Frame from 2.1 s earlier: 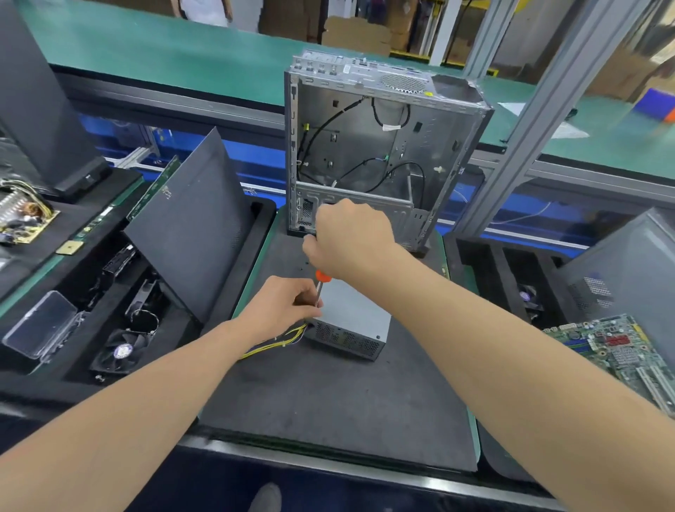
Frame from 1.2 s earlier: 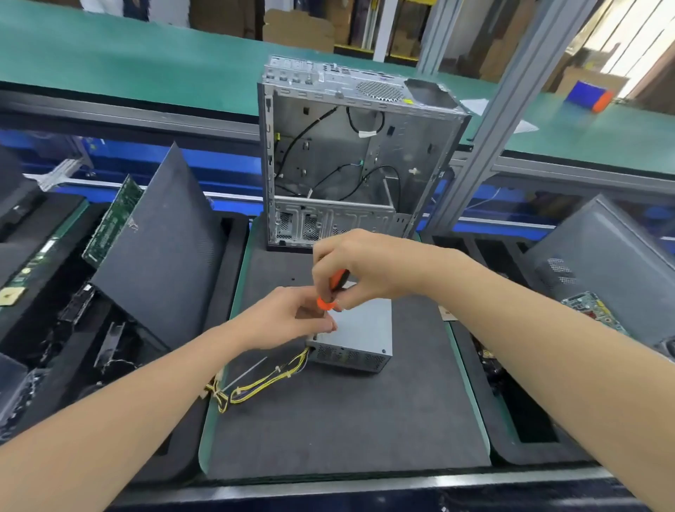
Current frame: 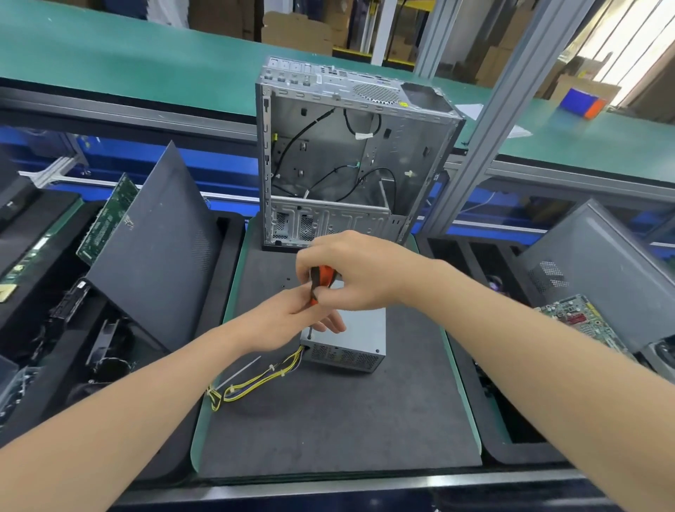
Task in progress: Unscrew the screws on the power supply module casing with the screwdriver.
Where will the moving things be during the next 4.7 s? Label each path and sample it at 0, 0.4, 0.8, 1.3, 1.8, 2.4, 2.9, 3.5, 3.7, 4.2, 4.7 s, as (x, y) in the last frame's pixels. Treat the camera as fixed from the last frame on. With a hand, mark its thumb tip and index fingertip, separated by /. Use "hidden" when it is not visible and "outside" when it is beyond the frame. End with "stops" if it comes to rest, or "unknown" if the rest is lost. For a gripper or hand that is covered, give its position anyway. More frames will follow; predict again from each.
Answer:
right hand: (319, 290)/(313, 283) (307, 264)/(319, 264) (323, 290)/(310, 290) (303, 271)/(317, 267) (304, 279)/(314, 278) (330, 297)/(320, 299) (303, 262)/(326, 262) (324, 292)/(309, 284) (296, 264)/(334, 267) (329, 295)/(317, 295) (297, 261)/(329, 262)

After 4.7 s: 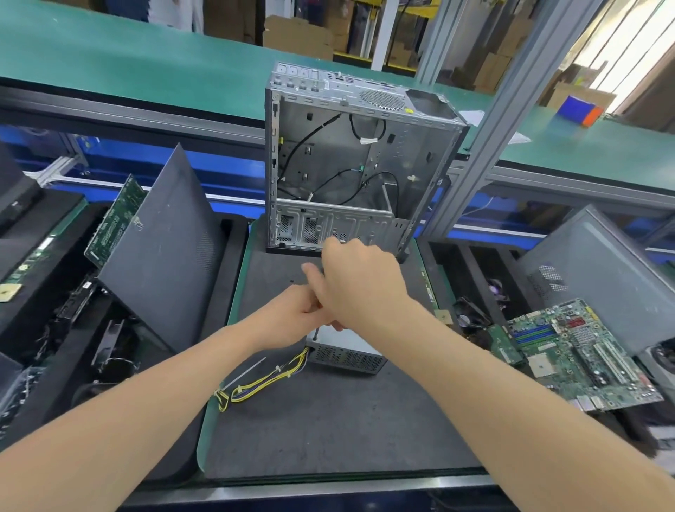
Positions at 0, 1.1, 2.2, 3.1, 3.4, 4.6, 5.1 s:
orange and black screwdriver: hidden (327, 279) (331, 283) (327, 284) (328, 278) (323, 298) (324, 294)
left hand: (338, 304)/(348, 318) (337, 298)/(341, 299) (336, 297)/(340, 301) (340, 298)/(342, 309) (335, 302)/(341, 319) (335, 310)/(334, 310) (311, 343)/(320, 334)
right hand: (307, 263)/(338, 265) (321, 275)/(326, 272) (341, 288)/(329, 296) (338, 294)/(325, 294) (309, 286)/(317, 279) (309, 261)/(328, 259) (321, 276)/(320, 271)

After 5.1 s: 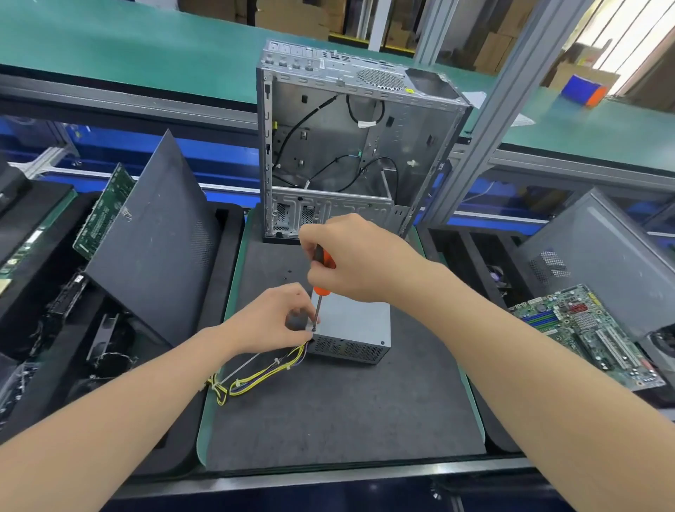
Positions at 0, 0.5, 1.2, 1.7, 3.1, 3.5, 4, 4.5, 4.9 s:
orange and black screwdriver: (323, 285) (336, 279) (340, 275) (366, 272) (416, 305) (413, 307) (403, 308) (400, 312) (398, 292)
small black screw: (313, 331) (318, 332) hidden hidden (303, 280) stops
left hand: (310, 334)/(319, 326) (318, 331)/(316, 333) (272, 281)/(274, 286) (280, 269)/(283, 272) (351, 326)/(386, 338) (351, 327)/(386, 340) (388, 346)/(394, 344) (402, 327)/(403, 324) (406, 310)/(407, 323)
right hand: (319, 267)/(318, 261) (331, 258)/(334, 251) (337, 253)/(342, 248) (364, 253)/(371, 250) (414, 283)/(418, 278) (412, 284)/(415, 279) (398, 277)/(411, 275) (400, 275)/(416, 277) (404, 297)/(399, 295)

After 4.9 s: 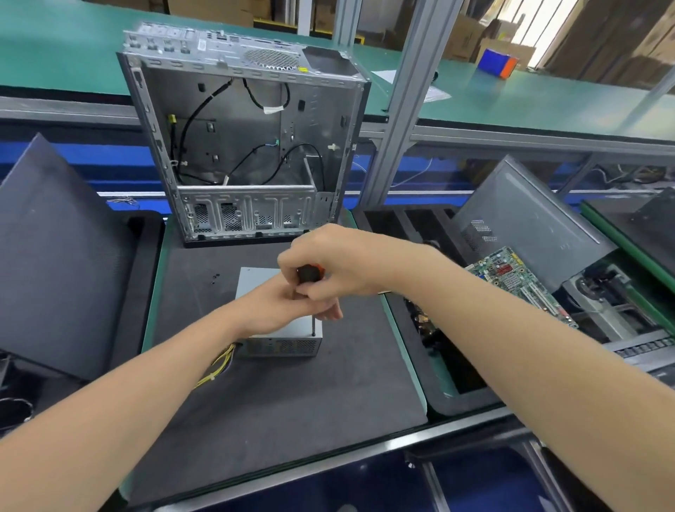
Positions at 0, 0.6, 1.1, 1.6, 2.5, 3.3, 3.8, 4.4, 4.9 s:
orange and black screwdriver: (310, 281) (319, 267) (322, 265) (321, 267) (317, 268) (321, 275) stops
left hand: (325, 297)/(329, 310) (338, 293)/(345, 305) (333, 291)/(340, 304) (333, 290)/(340, 298) (331, 293)/(340, 299) (335, 298)/(338, 310) (337, 295)/(342, 300) stops
right hand: (312, 286)/(306, 284) (305, 271)/(324, 263) (296, 265)/(320, 249) (319, 278)/(313, 274) (309, 273)/(309, 277) (320, 252)/(333, 260) (331, 286)/(315, 289) (303, 252)/(321, 254) (330, 287)/(314, 293)

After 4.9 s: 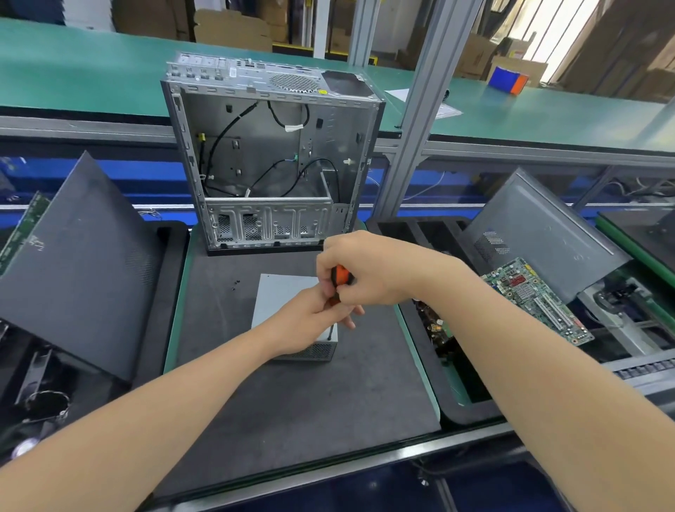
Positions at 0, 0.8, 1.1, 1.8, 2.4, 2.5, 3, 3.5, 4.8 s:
right hand: (347, 290)/(332, 295) (328, 276)/(329, 273) (348, 291)/(333, 293) (323, 261)/(340, 261) (348, 293)/(333, 295) (336, 290)/(326, 286) (319, 265)/(330, 264) (343, 288)/(332, 286) (315, 258)/(344, 257)

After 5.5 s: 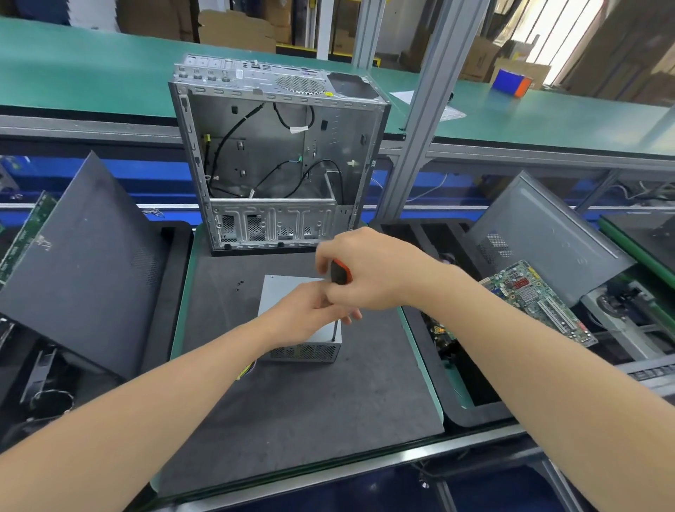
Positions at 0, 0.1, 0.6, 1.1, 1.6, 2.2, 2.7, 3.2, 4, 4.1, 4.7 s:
orange and black screwdriver: (340, 276) (338, 268) (344, 276) (338, 295) (343, 279) (341, 295) (350, 289) (323, 270) (302, 253) (303, 253) (318, 240)
left hand: (350, 302)/(353, 312) (352, 302)/(355, 314) (357, 301)/(356, 298) (354, 300)/(358, 312) (352, 305)/(352, 308) (326, 340)/(335, 333) (334, 336)/(332, 336) (278, 288)/(277, 292) (240, 297)/(240, 294) (240, 296)/(240, 294) (245, 277)/(251, 278)
right hand: (328, 286)/(329, 279) (316, 266)/(350, 263) (351, 292)/(339, 288) (319, 263)/(346, 259) (346, 288)/(336, 291) (337, 282)/(339, 271) (346, 273)/(350, 262) (323, 256)/(329, 247) (305, 241)/(309, 233) (305, 241)/(309, 233) (317, 239)/(327, 230)

